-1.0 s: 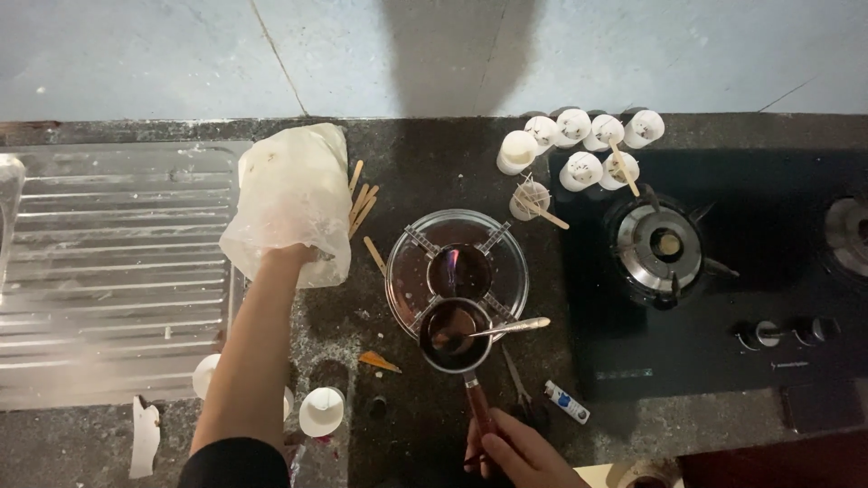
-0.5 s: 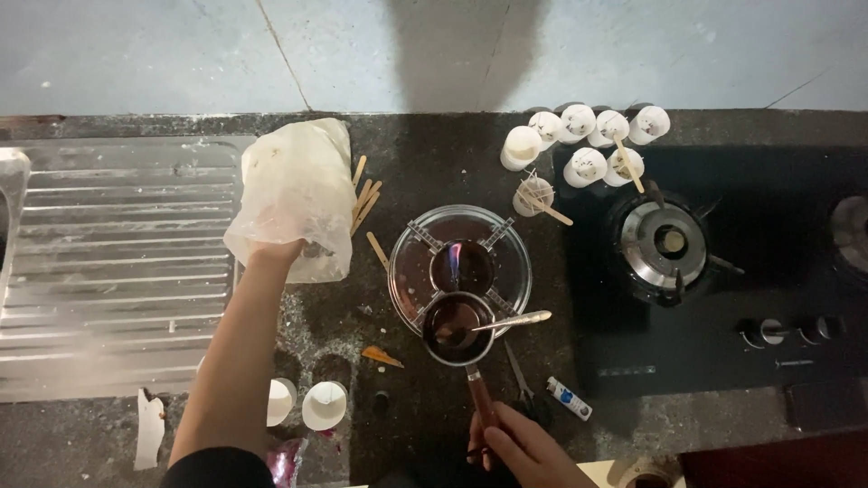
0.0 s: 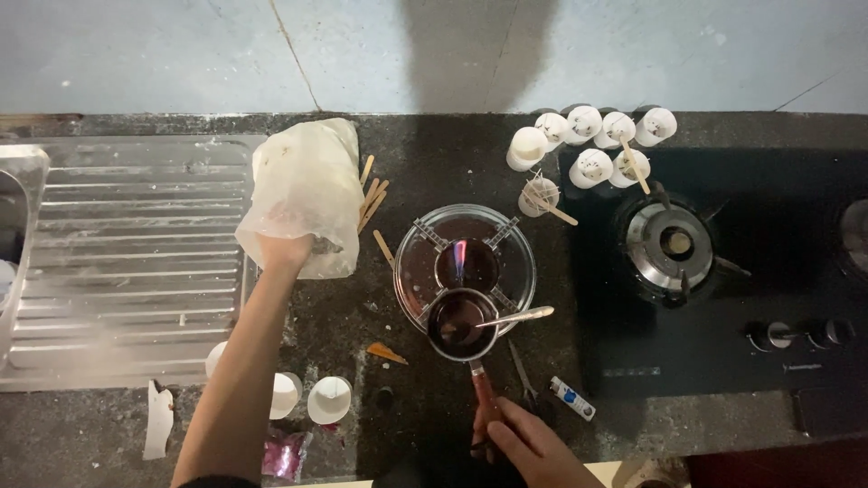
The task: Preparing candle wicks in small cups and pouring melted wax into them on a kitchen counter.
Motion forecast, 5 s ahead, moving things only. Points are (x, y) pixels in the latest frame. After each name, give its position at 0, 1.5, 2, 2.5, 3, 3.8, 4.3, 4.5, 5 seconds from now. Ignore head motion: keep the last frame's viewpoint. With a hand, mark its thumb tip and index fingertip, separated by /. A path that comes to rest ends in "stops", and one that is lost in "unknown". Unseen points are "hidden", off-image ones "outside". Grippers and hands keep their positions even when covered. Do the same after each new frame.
small steel saucepan with wooden handle: (462, 328) (473, 321) (469, 307) (491, 299) (464, 284) (487, 280) (485, 280) (477, 276) (476, 276)
metal spoon: (513, 317) (513, 317) (513, 317) (529, 309) (508, 292) (510, 272) (511, 268) (490, 281) (501, 284)
left hand: (321, 242)/(313, 247) (455, 415)/(464, 401) (477, 381)/(489, 382) (481, 367)/(498, 368) (467, 356)/(480, 359) (478, 350)/(484, 375) stops
right hand: (487, 415)/(471, 430) (489, 417)/(473, 383) (498, 416)/(486, 398) (552, 320)/(543, 304) (533, 308)/(535, 304) (525, 288)/(513, 268) (533, 281)/(521, 272) (508, 295)/(493, 286) (524, 291)/(509, 286)

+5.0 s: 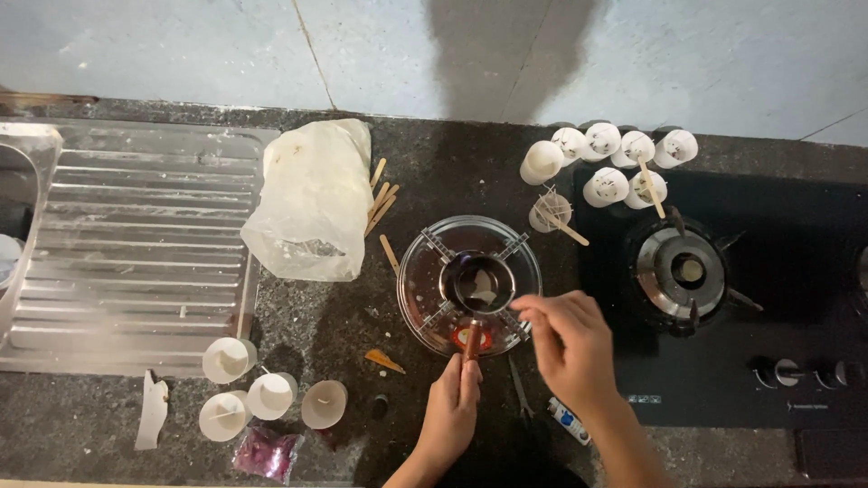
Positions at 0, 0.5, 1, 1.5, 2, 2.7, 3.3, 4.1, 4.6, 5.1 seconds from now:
metal spoon: (507, 304) (496, 302) (505, 285) (509, 295) (491, 294) (494, 307) (506, 307) (502, 306) (519, 307) (518, 328)
right hand: (530, 311)/(515, 304) (525, 311)/(507, 296) (527, 304)/(516, 287) (531, 305)/(518, 298) (512, 311)/(495, 296) (517, 318)/(502, 306) (529, 307)/(515, 303) (528, 307)/(510, 295) (548, 306)/(529, 301) (541, 329)/(527, 318)

